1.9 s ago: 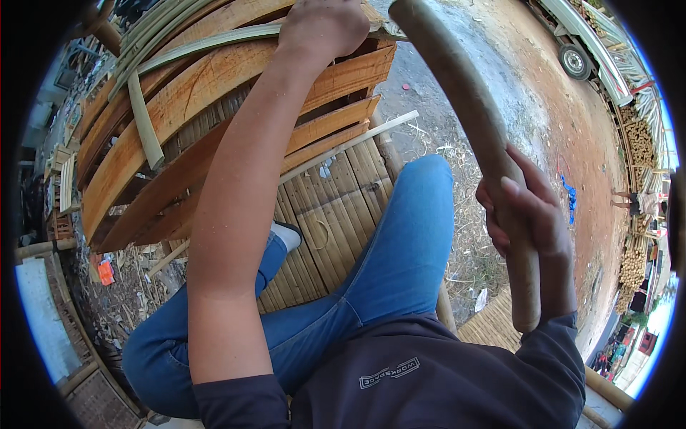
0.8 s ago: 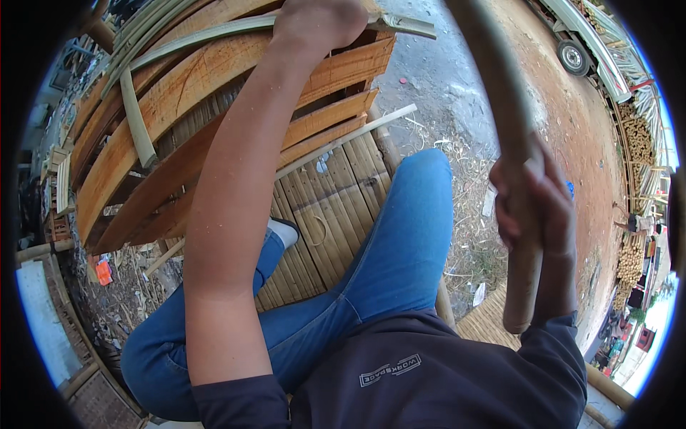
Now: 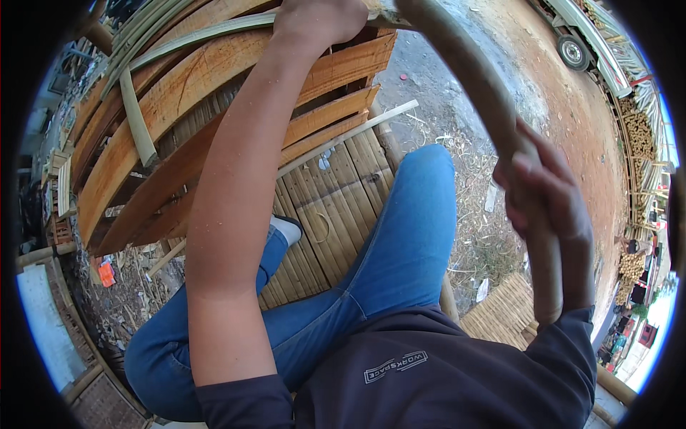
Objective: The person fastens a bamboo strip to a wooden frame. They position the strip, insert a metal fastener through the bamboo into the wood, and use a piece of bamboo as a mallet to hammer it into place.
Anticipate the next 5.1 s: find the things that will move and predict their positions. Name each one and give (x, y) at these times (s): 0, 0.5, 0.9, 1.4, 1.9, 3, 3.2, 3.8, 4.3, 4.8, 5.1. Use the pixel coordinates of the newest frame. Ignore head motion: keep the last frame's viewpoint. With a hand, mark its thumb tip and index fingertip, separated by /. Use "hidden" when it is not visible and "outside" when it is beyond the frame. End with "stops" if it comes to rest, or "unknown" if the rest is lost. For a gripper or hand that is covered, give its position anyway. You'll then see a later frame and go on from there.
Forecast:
thick bamboo stick mallet: (505, 129) (525, 130) (534, 126) (501, 134) (513, 141) (514, 138) (493, 140) (515, 140) (483, 147) (527, 141) (513, 141)
left hand: outside outside outside (369, 4)/outside outside (375, 3)/outside (371, 3)/outside outside outside outside outside
right hand: (527, 150)/(514, 108) (536, 149)/(519, 121) (535, 143)/(529, 110) (519, 154)/(507, 119) (533, 152)/(506, 126) (516, 167)/(518, 115) (503, 175)/(503, 126) (506, 164)/(508, 120) (490, 178)/(485, 130) (528, 163)/(511, 109) (518, 154)/(504, 133)

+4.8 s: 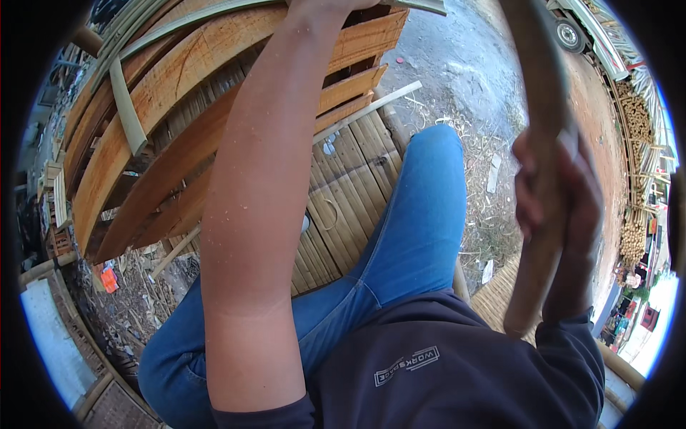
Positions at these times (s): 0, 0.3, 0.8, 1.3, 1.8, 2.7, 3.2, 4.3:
thick bamboo stick mallet: (548, 123) (531, 123) (512, 125) (533, 114) (501, 118) (525, 120) (535, 115) (571, 121)
bent flat bamboo strip: (221, 9) (224, 10) (228, 9) (227, 7) (228, 10) (225, 10) (230, 8) (235, 8)
right hand: (552, 145)/(529, 92) (538, 136)/(520, 116) (522, 159)/(516, 114) (529, 134)/(532, 93) (520, 140)/(510, 115) (534, 149)/(526, 103) (531, 138)/(515, 101) (581, 124)/(549, 111)

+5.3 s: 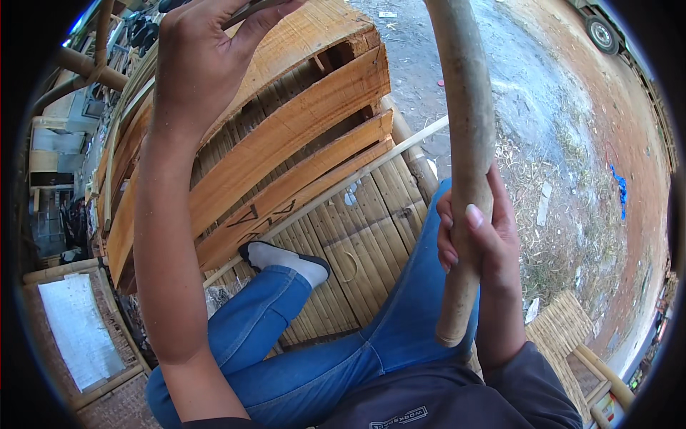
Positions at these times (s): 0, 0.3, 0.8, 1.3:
thick bamboo stick mallet: (472, 134) (457, 124) (485, 171) (491, 187)
bent flat bamboo strip: (236, 17) (232, 21) (175, 80) (185, 88)
left hand: (290, 4)/outside (284, 14)/outside (304, 47)/(301, 14) (331, 61)/(318, 24)
right hand: (466, 207)/(476, 145) (494, 196)/(467, 132) (489, 198)/(482, 150) (490, 203)/(491, 159)

